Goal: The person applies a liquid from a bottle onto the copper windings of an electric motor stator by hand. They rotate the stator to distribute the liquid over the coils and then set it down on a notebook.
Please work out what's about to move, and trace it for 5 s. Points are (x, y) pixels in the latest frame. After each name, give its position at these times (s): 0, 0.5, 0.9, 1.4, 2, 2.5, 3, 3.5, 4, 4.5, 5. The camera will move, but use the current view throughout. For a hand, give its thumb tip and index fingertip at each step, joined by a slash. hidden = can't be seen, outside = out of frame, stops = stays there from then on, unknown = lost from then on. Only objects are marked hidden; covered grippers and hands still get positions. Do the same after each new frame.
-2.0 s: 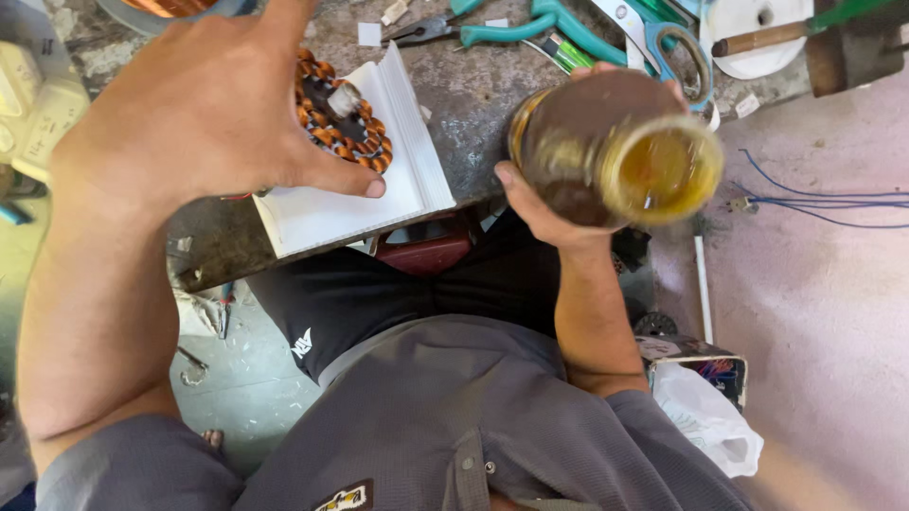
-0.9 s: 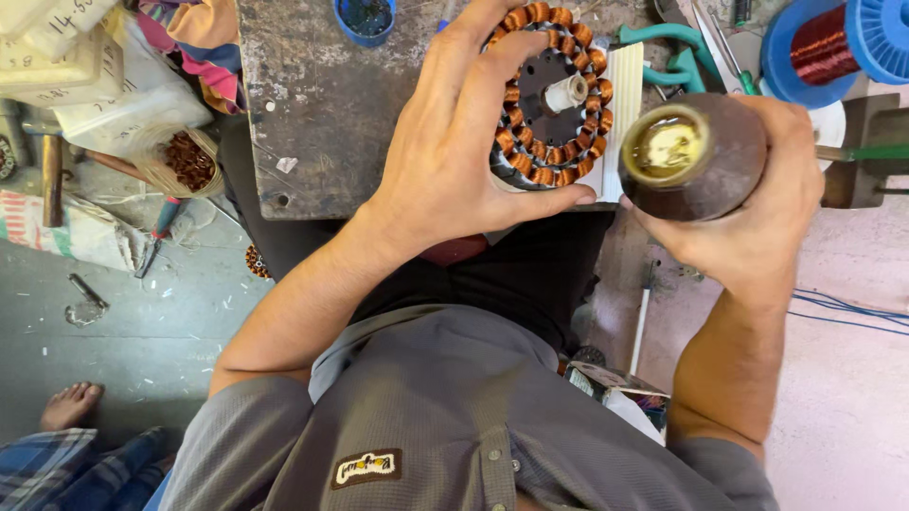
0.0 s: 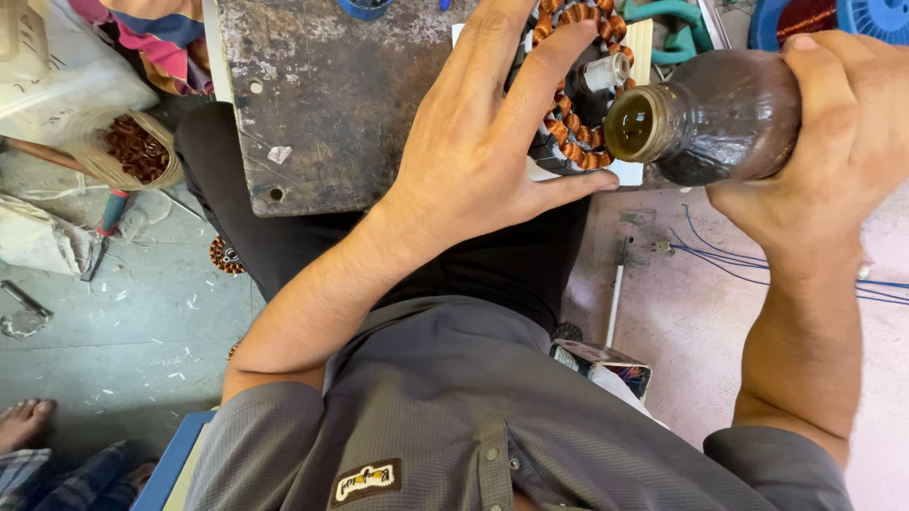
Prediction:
motor stator with copper windings: (571, 82) (562, 90) (571, 91) stops
brown bottle of varnish: (717, 118) (687, 120) (689, 138) (710, 134) (719, 138) stops
left hand: (597, 181)/(574, 39) (592, 178)/(591, 63) (586, 178)/(590, 75) (567, 181)/(585, 83) (567, 181)/(582, 83) (567, 178)/(587, 73) unknown
right hand: (763, 125)/(803, 70) (650, 134)/(747, 64) (660, 150)/(757, 94) (742, 139)/(779, 92) (746, 137)/(807, 88) (764, 129)/(813, 82) (762, 127)/(815, 80) (771, 130)/(821, 80) (770, 133)/(824, 86) (777, 132)/(827, 81) (782, 131)/(822, 77)

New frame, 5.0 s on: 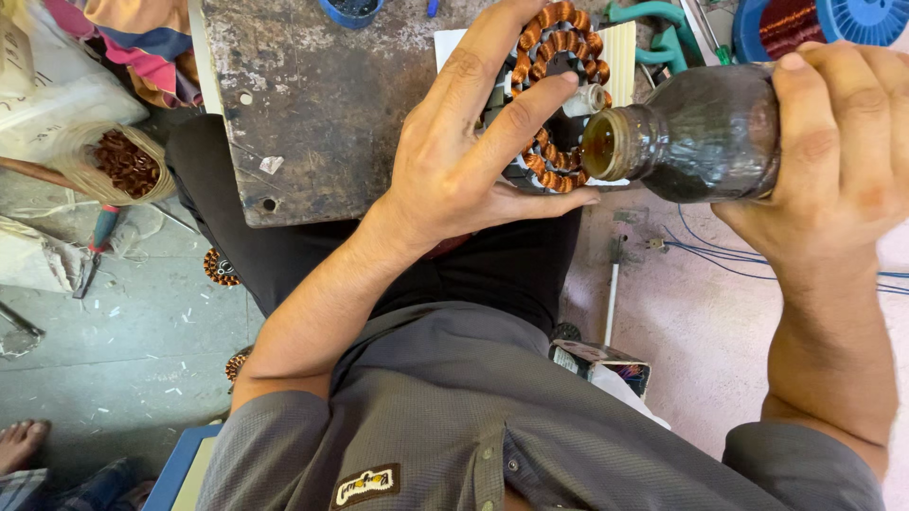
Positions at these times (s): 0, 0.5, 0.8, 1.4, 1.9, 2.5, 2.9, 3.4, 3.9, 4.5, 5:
motor stator with copper windings: (551, 98) (572, 107) (586, 97) (586, 99) (586, 95) (586, 100) stops
brown bottle of varnish: (706, 135) (738, 143) (742, 138) (752, 127) (750, 129) (761, 116) (756, 114) (763, 101) (767, 94) (769, 96) (776, 64)
left hand: (563, 181)/(564, 81) (606, 200)/(564, 85) (615, 192)/(588, 53) (602, 199)/(565, 14) (605, 194)/(562, 15) (605, 198)/(565, 20) stops
right hand: (760, 125)/(794, 71) (763, 145)/(839, 98) (790, 133)/(848, 74) (813, 133)/(861, 82) (813, 134)/(853, 79) (833, 129)/(865, 76) (826, 124)/(864, 70) (836, 120)/(879, 58) (839, 120)/(874, 48) (829, 128)/(885, 46) (847, 107)/(892, 21)

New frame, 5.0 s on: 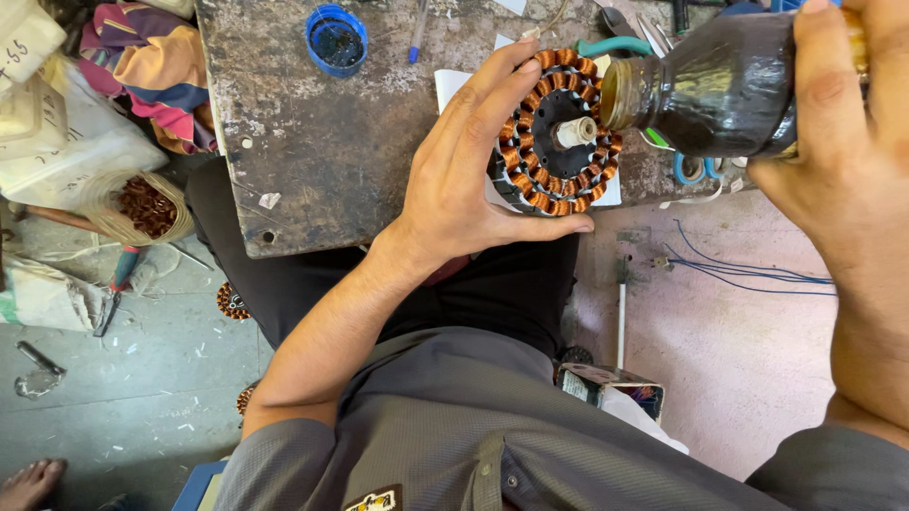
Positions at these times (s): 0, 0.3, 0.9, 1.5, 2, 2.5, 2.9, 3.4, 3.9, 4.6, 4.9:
motor stator with copper windings: (557, 133) (557, 135) (558, 136) (552, 140) (546, 145) (548, 147) (548, 140) (549, 142) (545, 142) (540, 138) (536, 139)
brown bottle of varnish: (731, 88) (734, 92) (736, 69) (716, 62) (695, 58) (705, 53) (693, 54) (686, 56) (676, 72) (671, 98) (674, 111)
left hand: (587, 220)/(529, 68) (587, 221)/(529, 69) (587, 224)/(528, 70) (585, 226)/(522, 75) (584, 236)/(515, 81) (586, 236)/(517, 82) (587, 228)/(511, 68) (584, 230)/(505, 66) (584, 229)/(505, 65) (581, 228)/(491, 60) (582, 227)/(488, 63)
right hand: (801, 123)/(822, 49) (793, 119)/(830, 46) (804, 120)/(819, 25) (791, 107)/(803, 13) (786, 104)/(783, 2) (775, 103)/(783, 0) (792, 112)/(784, 3) (761, 102)/(769, 3) (722, 94)/(752, 3) (700, 106)/(731, 14) (700, 128)/(730, 26)

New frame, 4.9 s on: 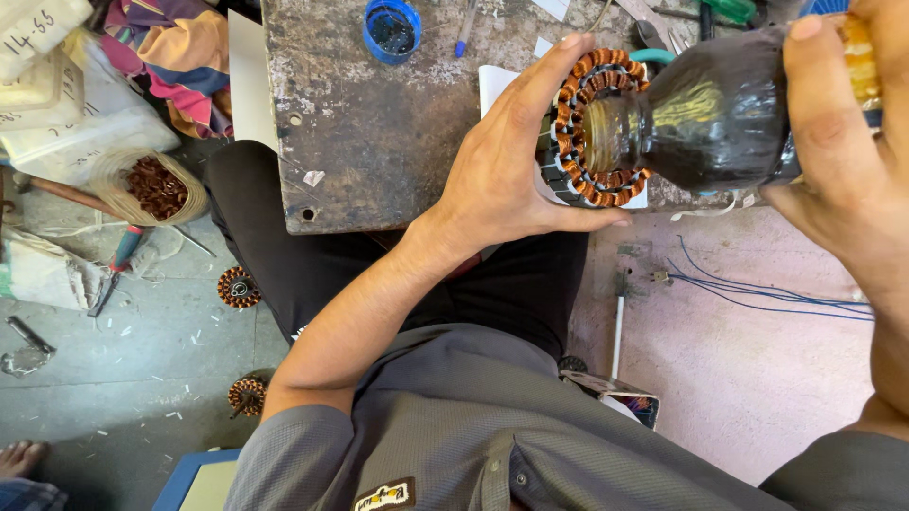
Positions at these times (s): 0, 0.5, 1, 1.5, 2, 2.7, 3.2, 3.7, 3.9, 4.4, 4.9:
motor stator with copper windings: (594, 129) (595, 130) (601, 127) (601, 126) (605, 119) (608, 113) stops
brown bottle of varnish: (727, 112) (726, 130) (735, 148) (749, 156) (759, 165) (748, 169) (756, 170) (768, 169) (768, 182) (769, 175) (778, 179)
left hand: (622, 219)/(564, 48) (623, 217)/(568, 52) (623, 216)/(565, 51) (620, 221)/(568, 51) (616, 238)/(568, 50) (615, 225)/(572, 48) stops
right hand: (744, 133)/(803, 32) (756, 147)/(809, 62) (775, 164)/(815, 74) (776, 175)/(825, 94) (776, 179)/(828, 94) (777, 193)/(827, 98) (780, 194)/(827, 107) (792, 205)/(842, 103) (780, 219)/(842, 118) (791, 196)/(849, 110) (797, 208)/(860, 118)

